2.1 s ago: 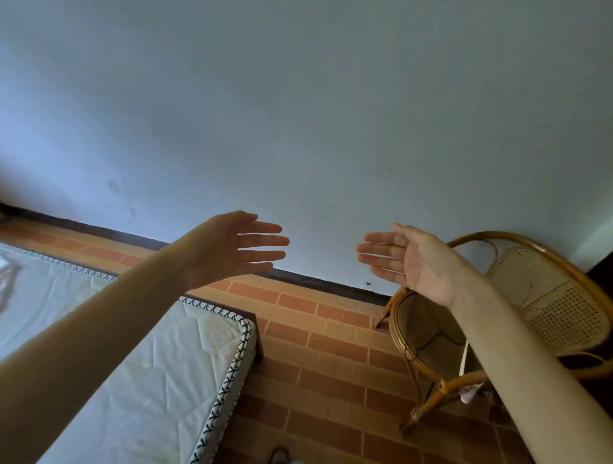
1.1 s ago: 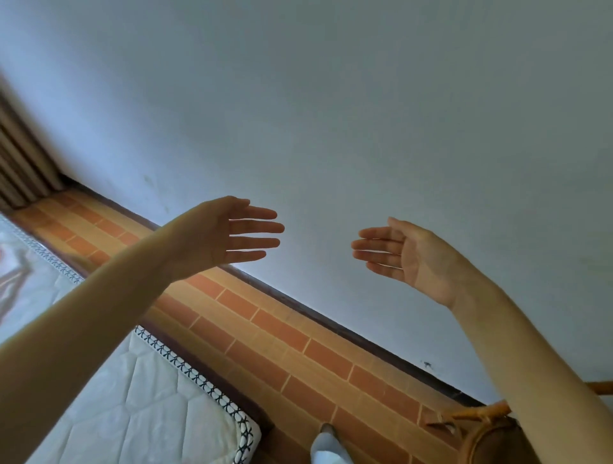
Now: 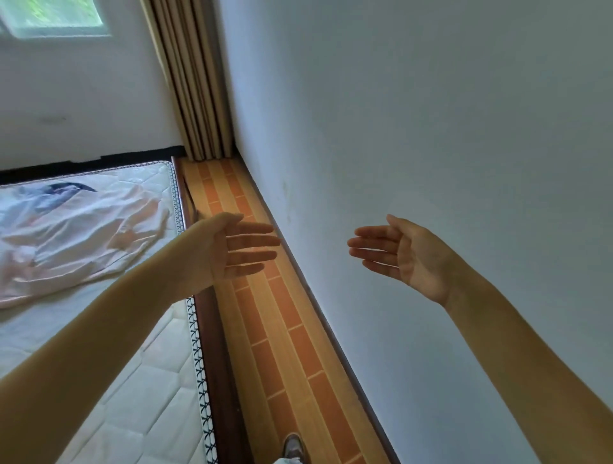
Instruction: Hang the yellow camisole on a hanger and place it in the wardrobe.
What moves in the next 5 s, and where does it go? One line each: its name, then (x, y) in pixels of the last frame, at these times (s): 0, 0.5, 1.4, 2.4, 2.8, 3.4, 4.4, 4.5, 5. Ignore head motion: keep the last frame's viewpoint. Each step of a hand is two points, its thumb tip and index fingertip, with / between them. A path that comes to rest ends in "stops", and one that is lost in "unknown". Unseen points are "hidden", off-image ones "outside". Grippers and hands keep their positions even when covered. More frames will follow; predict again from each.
left hand: (246, 220)/(274, 235) (183, 178)/(206, 188) (169, 97)/(184, 104) (158, 51)/(170, 57) (163, 40)/(173, 47) (133, 22)/(144, 28) (76, 28)/(84, 32) (70, 29)/(77, 34) (18, 32)/(24, 35)
right hand: (387, 220)/(356, 235) (282, 161)/(264, 177) (229, 91)/(220, 103) (205, 52)/(197, 59) (200, 33)/(192, 38) (176, 18)/(170, 24) (102, 20)/(101, 27) (93, 22)/(93, 28) (33, 19)/(35, 28)

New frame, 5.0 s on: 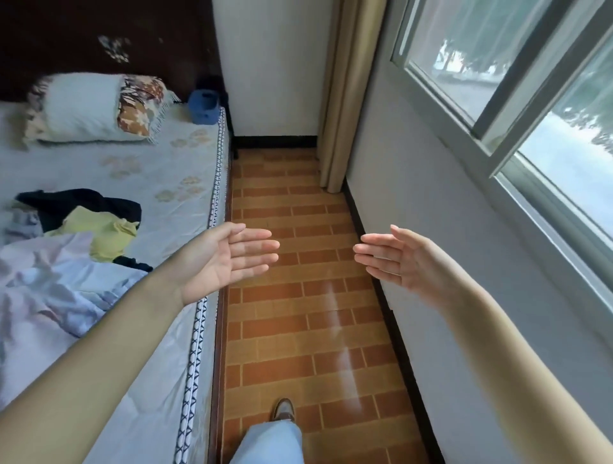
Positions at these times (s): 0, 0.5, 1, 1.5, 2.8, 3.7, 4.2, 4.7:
yellow camisole with white lining: (99, 230) (99, 230) (99, 230) (99, 230) (99, 230) (90, 229) (87, 229) (79, 183)
left hand: (246, 229)/(271, 238) (201, 177)/(223, 186) (192, 132)/(211, 139) (153, 122)/(171, 128) (54, 131)/(68, 132) (122, 216)/(103, 236) (109, 235)/(100, 239) (56, 181)/(51, 178)
right hand: (389, 228)/(361, 240) (307, 162)/(289, 177) (269, 103)/(258, 120) (217, 98)/(209, 114) (83, 99)/(87, 111) (95, 212)/(110, 215) (105, 217)/(107, 215) (45, 157)/(47, 155)

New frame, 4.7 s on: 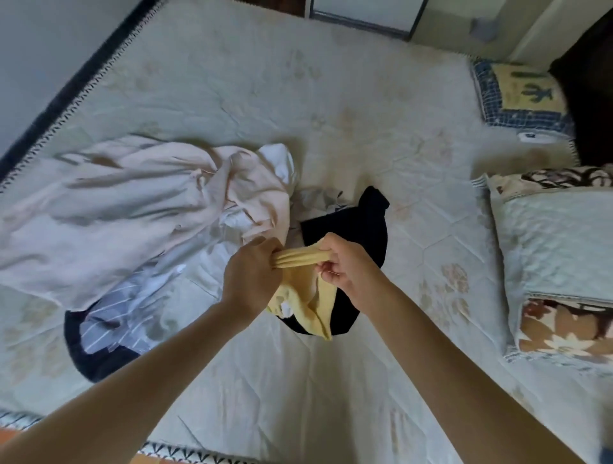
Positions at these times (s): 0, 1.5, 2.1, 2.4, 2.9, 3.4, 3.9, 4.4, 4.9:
yellow camisole with white lining: (304, 285) hidden hidden hidden hidden hidden hidden outside outside

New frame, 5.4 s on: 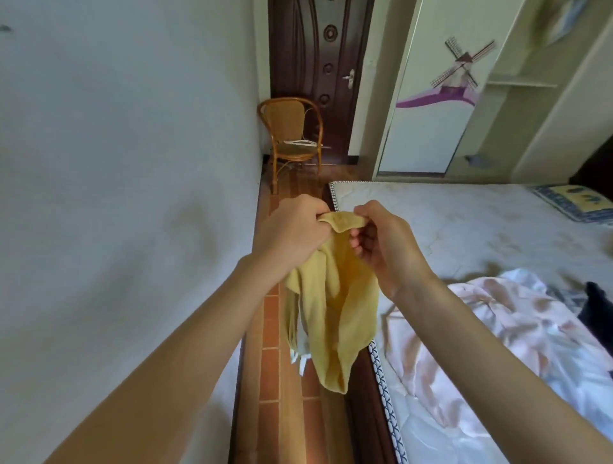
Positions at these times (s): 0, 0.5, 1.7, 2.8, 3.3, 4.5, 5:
yellow camisole with white lining: (329, 299) (342, 226) (323, 127) (323, 99) (310, 87) (314, 74) (311, 69)
left hand: (327, 218)/(323, 237) (341, 172)/(332, 184) (319, 107)/(322, 110) (314, 89)/(315, 91) (308, 78)/(307, 82) (309, 68)/(310, 70) (309, 59)/(311, 62)
right hand: (354, 211)/(350, 223) (366, 168)/(363, 176) (338, 100)/(335, 101) (330, 78)/(330, 79) (318, 69)/(317, 71) (318, 62)/(317, 63) (317, 57)/(316, 58)

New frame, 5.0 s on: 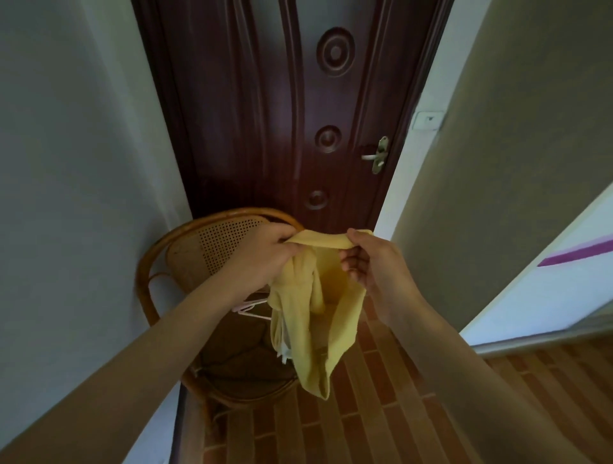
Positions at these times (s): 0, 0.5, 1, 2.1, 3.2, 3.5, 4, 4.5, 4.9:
yellow camisole with white lining: (315, 306) (296, 244) (294, 229) (349, 212) (305, 254) (300, 238) (325, 247) (324, 244) (314, 255)
left hand: (302, 241)/(309, 252) (294, 163)/(292, 181) (304, 142)/(302, 144) (285, 134)/(282, 144) (275, 141)/(278, 89) (272, 165)/(253, 143) (315, 127)/(316, 125) (325, 102)/(322, 130) (312, 100)/(324, 112)
right hand: (346, 232)/(339, 243) (289, 227)/(291, 217) (313, 166)/(301, 168) (372, 159)/(367, 164) (295, 178)/(300, 197) (309, 117)/(325, 137) (294, 81)/(319, 129) (305, 80)/(324, 136) (299, 104)/(289, 140)

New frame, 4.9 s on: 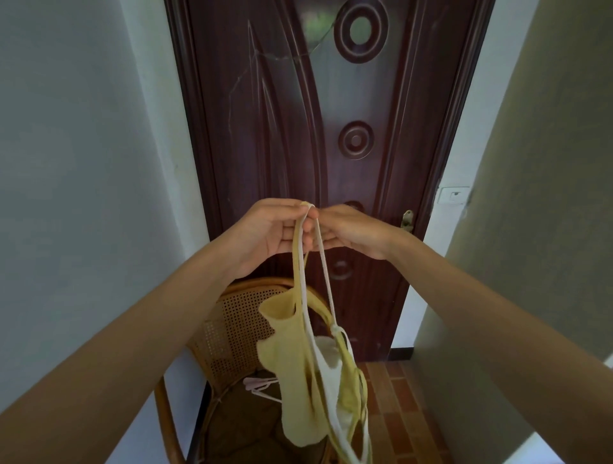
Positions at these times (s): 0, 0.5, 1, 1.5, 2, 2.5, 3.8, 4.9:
yellow camisole with white lining: (308, 368) (278, 367) (267, 364) (242, 375) (277, 368) (249, 365) (296, 380) (297, 365)
left hand: (311, 208)/(322, 219) (297, 192)/(311, 197) (251, 180)/(268, 185) (257, 191)/(273, 180) (265, 195)/(281, 180) (254, 190)/(274, 176) (294, 253)/(301, 244) (293, 237)/(288, 226)
right hand: (302, 208)/(293, 238) (306, 298)/(293, 285) (299, 311)/(290, 317) (278, 324)/(273, 322) (305, 350)/(306, 335) (281, 343)/(294, 343) (298, 239)/(283, 244) (288, 252)/(283, 248)

